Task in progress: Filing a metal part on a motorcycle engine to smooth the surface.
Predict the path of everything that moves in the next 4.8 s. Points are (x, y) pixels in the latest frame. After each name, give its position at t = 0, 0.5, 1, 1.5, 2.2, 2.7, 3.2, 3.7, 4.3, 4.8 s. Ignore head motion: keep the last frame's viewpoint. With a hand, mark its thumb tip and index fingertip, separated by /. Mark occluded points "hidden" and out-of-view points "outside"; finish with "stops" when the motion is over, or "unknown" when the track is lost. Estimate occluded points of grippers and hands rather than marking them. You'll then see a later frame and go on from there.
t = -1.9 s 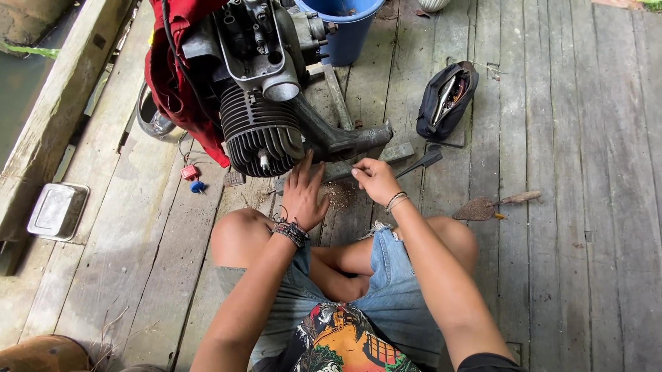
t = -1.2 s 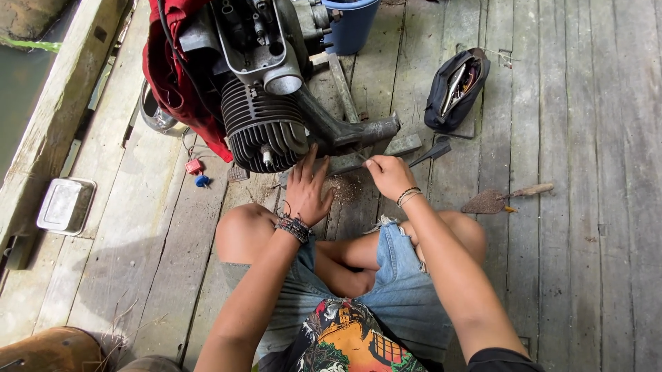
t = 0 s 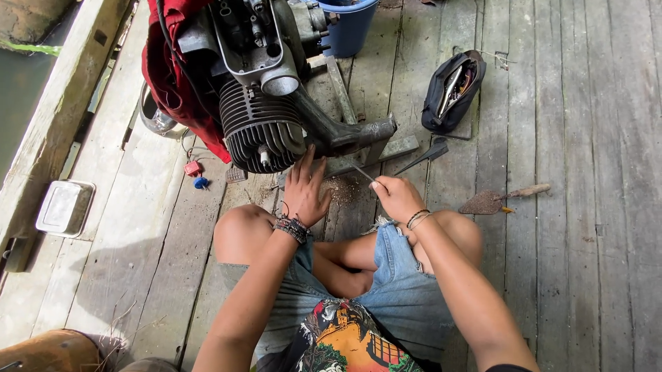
thin metal file: (363, 174) (361, 169) (368, 170) (361, 162) (358, 159) (353, 161) (354, 164) (353, 168) (364, 163) (366, 171)
right hand: (376, 186)/(373, 190) (379, 187)/(377, 193) (388, 188)/(384, 190) (373, 170)/(370, 173) (364, 164)/(363, 171) (361, 168)/(360, 173) (362, 172)/(358, 176) (368, 180)/(364, 184) (382, 184)/(378, 189) (383, 193)/(380, 199)

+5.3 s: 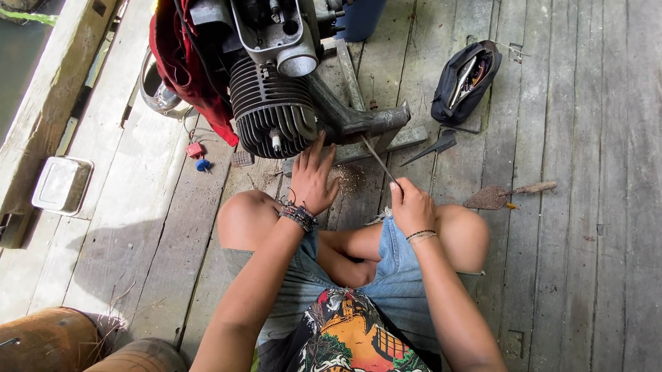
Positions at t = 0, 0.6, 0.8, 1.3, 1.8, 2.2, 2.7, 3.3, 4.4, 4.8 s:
thin metal file: (379, 160) (373, 159) (364, 153) (368, 140) (367, 146) (375, 151) (372, 160) (366, 167) (352, 156) (355, 161)
right hand: (396, 185)/(395, 186) (387, 182)/(383, 184) (369, 162)/(367, 164) (373, 147)/(374, 154) (380, 154)/(382, 161) (397, 158)/(401, 167) (394, 178)/(398, 186) (385, 190)/(383, 195) (354, 169)/(351, 180) (358, 179)/(352, 188)

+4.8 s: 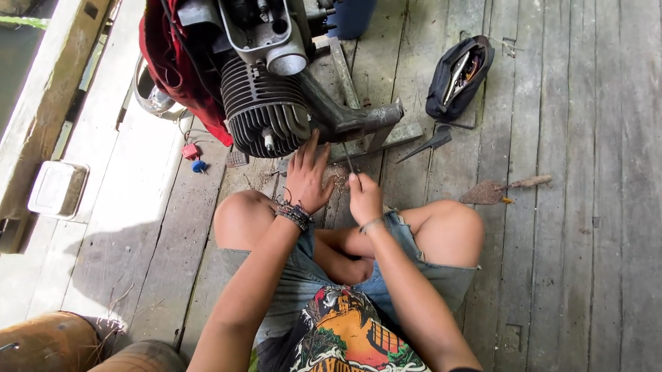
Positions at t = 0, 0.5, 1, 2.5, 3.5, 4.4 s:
thin metal file: (349, 159) (344, 151) (346, 158) (353, 159) (359, 159) (364, 170)
right hand: (353, 177)/(347, 186) (350, 158)/(342, 168) (355, 174)/(346, 186) (361, 178)/(356, 191) (369, 178)/(374, 185) (375, 195)/(375, 204)

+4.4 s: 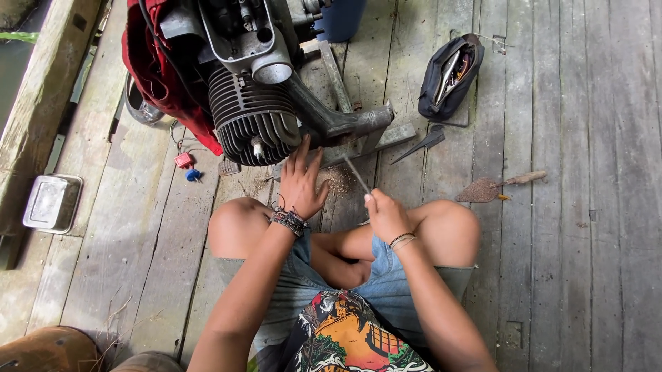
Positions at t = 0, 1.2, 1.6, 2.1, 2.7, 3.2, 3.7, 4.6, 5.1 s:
thin metal file: (357, 174) (354, 155) (349, 157) (342, 156) (350, 165) (361, 163) (361, 153) (352, 170) (355, 167)
right hand: (369, 198)/(369, 207) (358, 166)/(361, 174) (356, 174)/(356, 181) (346, 167)/(343, 175) (359, 181)/(353, 187) (380, 187)/(380, 196) (382, 166)/(387, 173) (358, 187)/(355, 197) (363, 190)/(360, 199)

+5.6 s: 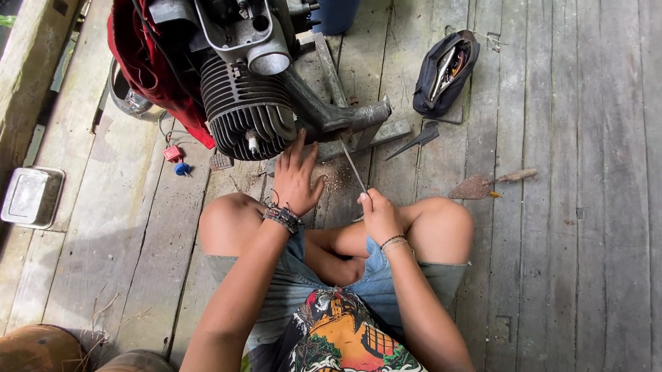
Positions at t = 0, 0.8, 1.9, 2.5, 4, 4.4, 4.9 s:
right hand: (364, 196)/(361, 204) (352, 173)/(352, 182) (348, 180)/(344, 191) (358, 190)/(355, 200) (351, 190)/(346, 200) (360, 192)/(354, 202) (353, 187)/(346, 198)

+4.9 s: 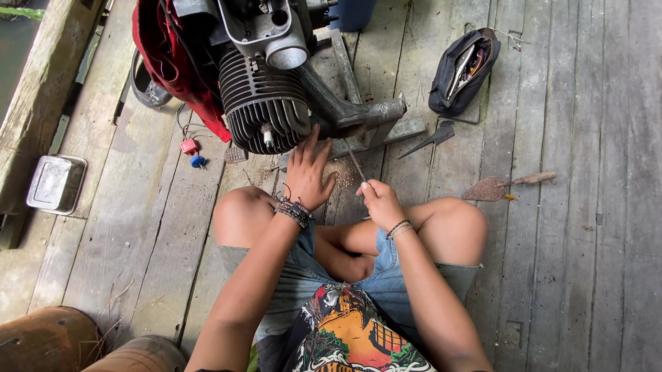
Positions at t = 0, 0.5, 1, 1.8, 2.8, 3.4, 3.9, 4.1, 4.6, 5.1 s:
thin metal file: (356, 163) (363, 164) (360, 164) (356, 149) (363, 150) (364, 146) (368, 150) (367, 151) (364, 151) (356, 155)
right hand: (365, 185)/(357, 195) (372, 184)/(364, 194) (373, 190)/(370, 200) (368, 159)/(362, 173) (374, 162)/(373, 176) (378, 157)/(377, 167) (388, 162)/(395, 171) (390, 164)/(396, 174) (381, 164)/(389, 174) (366, 169)/(371, 181)

